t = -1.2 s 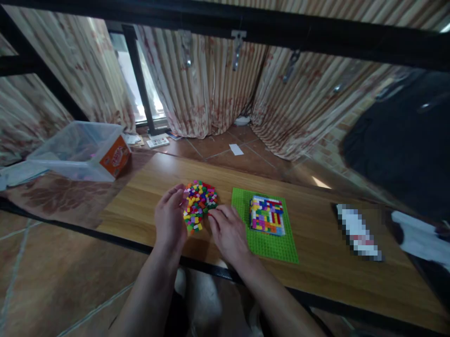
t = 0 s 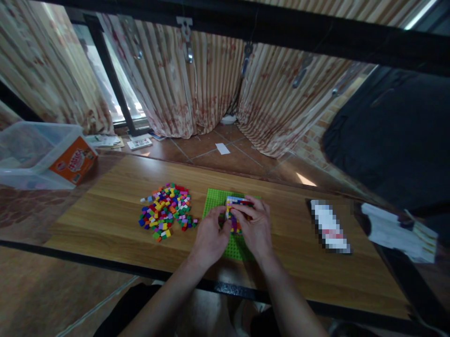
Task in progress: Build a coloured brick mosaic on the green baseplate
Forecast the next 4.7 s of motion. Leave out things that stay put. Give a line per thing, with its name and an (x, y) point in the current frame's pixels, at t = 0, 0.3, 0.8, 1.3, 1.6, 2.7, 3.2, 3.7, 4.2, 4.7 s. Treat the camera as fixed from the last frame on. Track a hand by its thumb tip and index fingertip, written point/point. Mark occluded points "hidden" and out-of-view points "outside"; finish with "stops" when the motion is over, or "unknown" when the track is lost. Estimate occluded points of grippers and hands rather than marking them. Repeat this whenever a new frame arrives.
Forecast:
left hand: (229, 220)/(231, 210) (229, 221)/(231, 209) (228, 222)/(230, 211) (227, 224)/(230, 206) (231, 228)/(235, 210) (233, 229)/(233, 211) (227, 222)/(229, 206) (176, 214)/(182, 216) (180, 216)/(183, 217) (194, 215)/(187, 217)

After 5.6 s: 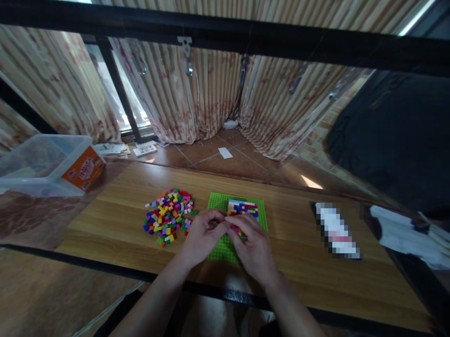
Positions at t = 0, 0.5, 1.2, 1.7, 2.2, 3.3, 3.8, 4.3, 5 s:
left hand: (230, 222)/(230, 228) (230, 217)/(230, 218) (230, 225)/(232, 214) (230, 226)/(233, 215) (230, 225)/(234, 216) (207, 218)/(215, 211) (124, 201)/(136, 197) (129, 203)/(139, 198) (139, 202)/(145, 198)
right hand: (228, 228)/(221, 222) (250, 213)/(247, 213) (242, 214)/(241, 211) (242, 216)/(241, 216) (242, 213)/(243, 211) (214, 203)/(213, 201) (190, 200)/(189, 196) (193, 198)/(192, 196) (189, 203)/(185, 199)

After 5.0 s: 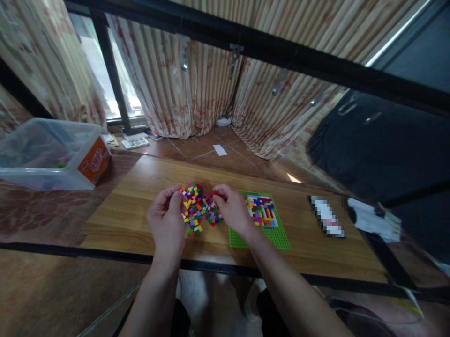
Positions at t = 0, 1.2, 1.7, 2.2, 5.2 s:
left hand: (182, 193)/(183, 189) (249, 221)/(248, 208) (249, 222)/(249, 208) (248, 225)/(250, 208) unknown
right hand: (215, 195)/(210, 191) (259, 208)/(253, 210) (259, 210)/(251, 211) (262, 212)/(250, 210) (226, 214)/(221, 210)

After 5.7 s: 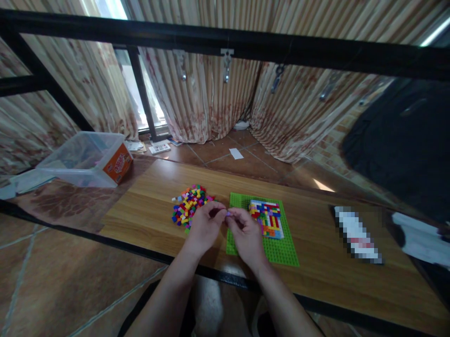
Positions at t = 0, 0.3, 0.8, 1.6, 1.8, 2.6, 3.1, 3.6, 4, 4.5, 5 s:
small purple brick: (229, 213) (229, 213) (247, 211) (261, 217) (260, 216) hidden hidden hidden hidden hidden hidden
left hand: (226, 211)/(227, 212) (230, 212)/(230, 213) (230, 211)/(233, 209) (222, 219)/(227, 219) (222, 219)/(228, 220) (251, 230)/(260, 213) (253, 233)/(261, 215) (257, 237)/(262, 217) (239, 223)/(241, 216) (168, 212)/(173, 205) (183, 217)/(187, 208)
right hand: (228, 218)/(225, 213) (229, 215)/(228, 214) (248, 212)/(247, 204) (262, 216)/(260, 213) (262, 215)/(260, 213) (264, 215)/(261, 213) (265, 212)/(264, 210) (265, 214)/(264, 214) (269, 212)/(267, 212) stops

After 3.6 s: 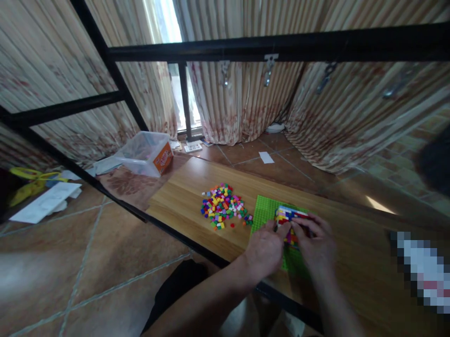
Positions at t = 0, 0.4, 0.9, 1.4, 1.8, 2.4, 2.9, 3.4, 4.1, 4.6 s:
small dark blue brick: hidden hidden hidden hidden hidden hidden hidden (244, 208) (250, 218) hidden
left hand: (283, 245)/(291, 225) (264, 226)/(267, 219) (198, 203)/(203, 198) (210, 210)/(214, 202) (216, 212)/(223, 207) (211, 209)/(220, 200) (212, 207)/(220, 201) (241, 210)/(249, 205) (253, 217)/(249, 215) (247, 213)/(243, 209)
right hand: (295, 222)/(293, 222) (300, 220)/(298, 221) (306, 218)/(303, 221) (304, 219)/(301, 220) (303, 218)/(300, 219) (302, 218)/(299, 219) (304, 218)/(298, 219) (253, 220)/(253, 213) (252, 220)/(250, 219) (246, 222)/(240, 220)

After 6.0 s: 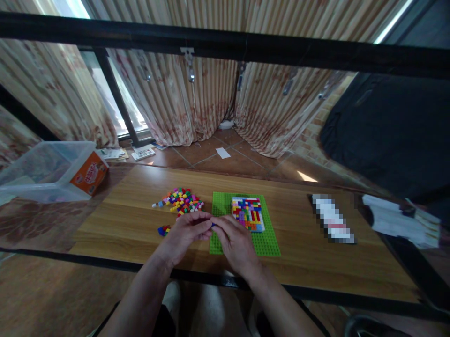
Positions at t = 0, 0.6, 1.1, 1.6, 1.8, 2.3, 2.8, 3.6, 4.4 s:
small dark blue brick: (213, 226) (261, 208) (257, 209) (251, 208) (249, 207) hidden hidden hidden hidden
left hand: (216, 224)/(214, 219) (237, 224)/(236, 219) (237, 225)/(238, 217) (237, 225)/(238, 218) (238, 226)/(239, 218) (230, 223)/(231, 215) (184, 202)/(183, 199) (176, 258)/(172, 225) (189, 221)/(192, 222)
right hand: (214, 228)/(205, 223) (262, 207)/(259, 208) (258, 209)/(255, 211) (252, 208)/(252, 210) (251, 207)/(252, 209) (255, 206)/(256, 209) (230, 217)/(227, 220) (183, 226)/(184, 222) (194, 224)/(188, 224)

